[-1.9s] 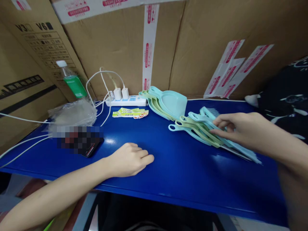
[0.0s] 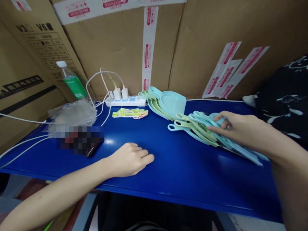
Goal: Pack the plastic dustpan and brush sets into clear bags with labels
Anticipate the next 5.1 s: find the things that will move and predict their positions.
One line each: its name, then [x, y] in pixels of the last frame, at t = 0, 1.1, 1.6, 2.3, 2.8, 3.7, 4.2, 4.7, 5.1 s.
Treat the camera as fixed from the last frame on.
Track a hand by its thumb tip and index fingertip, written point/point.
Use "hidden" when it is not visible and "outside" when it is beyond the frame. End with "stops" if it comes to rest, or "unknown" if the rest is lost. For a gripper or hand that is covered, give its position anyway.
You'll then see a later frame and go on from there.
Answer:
light blue hand brush: [224, 133] [206, 122] [204, 119] [224, 117] [218, 117] [215, 119] stops
stack of blue and green brushes: [206, 135] [206, 135] [201, 131] [216, 128] [216, 129] stops
right hand: [206, 126]/[212, 124] [201, 125]/[194, 118] [192, 132]/[184, 128] [212, 131]/[204, 124] [210, 130]/[199, 122] [206, 125]/[203, 117] [204, 128]/[197, 115] [206, 128]/[202, 119] [208, 126]/[199, 119]

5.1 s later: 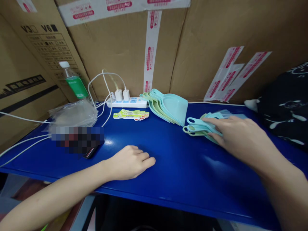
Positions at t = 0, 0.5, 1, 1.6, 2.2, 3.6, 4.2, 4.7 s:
light blue hand brush: [217, 122] [216, 121] [214, 125] [225, 129] stops
stack of blue and green brushes: [218, 135] [218, 135] [218, 136] [223, 140] stops
left hand: [147, 162]/[148, 164] [148, 161]/[148, 163] [148, 162]/[148, 163] [148, 153]/[137, 156] [152, 155]/[143, 162] [155, 161]/[141, 164] [150, 156]/[142, 162] [154, 159]/[139, 164]
right hand: [210, 130]/[201, 122] [207, 131]/[202, 122] [200, 127]/[202, 115] [165, 138]/[172, 145] [157, 147]/[165, 154] [160, 149]/[170, 157] [167, 149]/[172, 156] [162, 146]/[173, 155]

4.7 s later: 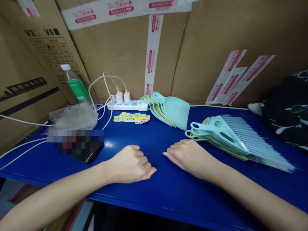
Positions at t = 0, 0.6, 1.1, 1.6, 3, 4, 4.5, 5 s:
left hand: [156, 166]/[140, 171] [149, 160]/[139, 169] [154, 162]/[141, 167] [157, 165]/[141, 168] stops
right hand: [164, 152]/[175, 162] [163, 153]/[173, 159] [164, 151]/[170, 155] stops

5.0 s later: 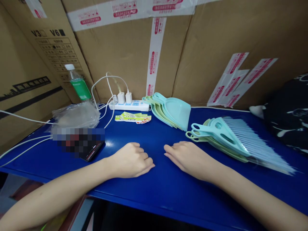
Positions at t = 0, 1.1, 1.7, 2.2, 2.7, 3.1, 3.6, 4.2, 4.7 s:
light blue hand brush: [230, 136] [230, 136] [230, 136] [230, 136] [230, 136] [230, 136] [226, 135] [224, 133] [214, 128]
light blue dustpan: [177, 111] [177, 111] [177, 111] [177, 111] [177, 111] [177, 111] [178, 109] [158, 122] [162, 158]
left hand: [156, 164]/[141, 167] [155, 163]/[141, 166] [154, 162]/[141, 166] [156, 161]/[142, 164] [154, 139]/[156, 140] [166, 116]/[168, 117] [168, 112]/[168, 117] [161, 139]/[159, 142] [166, 185]/[160, 183]
right hand: [166, 153]/[170, 157] [172, 152]/[170, 157] [175, 154]/[179, 162] [181, 153]/[186, 162] [190, 156]/[194, 163] [199, 128]/[198, 126] [205, 134]/[198, 131] [203, 130]/[202, 135] [192, 131]/[183, 132]

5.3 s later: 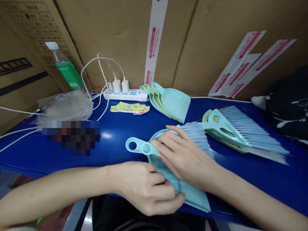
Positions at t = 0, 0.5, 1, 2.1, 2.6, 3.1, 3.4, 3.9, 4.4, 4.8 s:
light blue hand brush: [185, 144] [177, 161] [179, 171] [179, 171] [178, 170] [177, 169] [175, 168] [161, 161] [161, 151] [161, 151]
light blue dustpan: [168, 170] [171, 175] [173, 175] [175, 174] [173, 175] [173, 174] [171, 173] [161, 167] [163, 161] [163, 161]
left hand: [173, 198]/[180, 194] [173, 199]/[181, 195] [152, 144]/[146, 145] [153, 143]/[153, 148] [154, 143]/[153, 148] [155, 145]/[153, 148] [150, 145]/[150, 148] [140, 130]/[134, 137] [145, 120]/[146, 116] [148, 120]/[148, 116]
right hand: [158, 149]/[150, 147] [150, 150]/[143, 147] [162, 154]/[152, 146] [160, 183]/[146, 137] [158, 181]/[144, 138] [157, 180]/[144, 138] [157, 176]/[144, 140] [158, 164]/[148, 144] [156, 166]/[151, 144] [155, 167]/[149, 142]

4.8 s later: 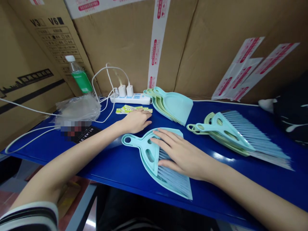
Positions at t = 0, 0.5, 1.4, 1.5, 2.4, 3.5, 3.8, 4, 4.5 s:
yellow-green paper label: [139, 110] [159, 133] [176, 161] [176, 161] [173, 159] stops
left hand: [150, 122]/[150, 118] [156, 158]/[168, 152] [160, 183]/[173, 184] [162, 183]/[173, 184] [160, 183]/[167, 164] [161, 184]/[165, 165] stops
right hand: [155, 164]/[150, 141] [174, 127]/[163, 123] [166, 149]/[164, 132] [166, 150]/[164, 133] [169, 147]/[165, 133] [167, 146]/[170, 138] [166, 149]/[168, 139] [165, 149]/[167, 138] [167, 142]/[164, 130]

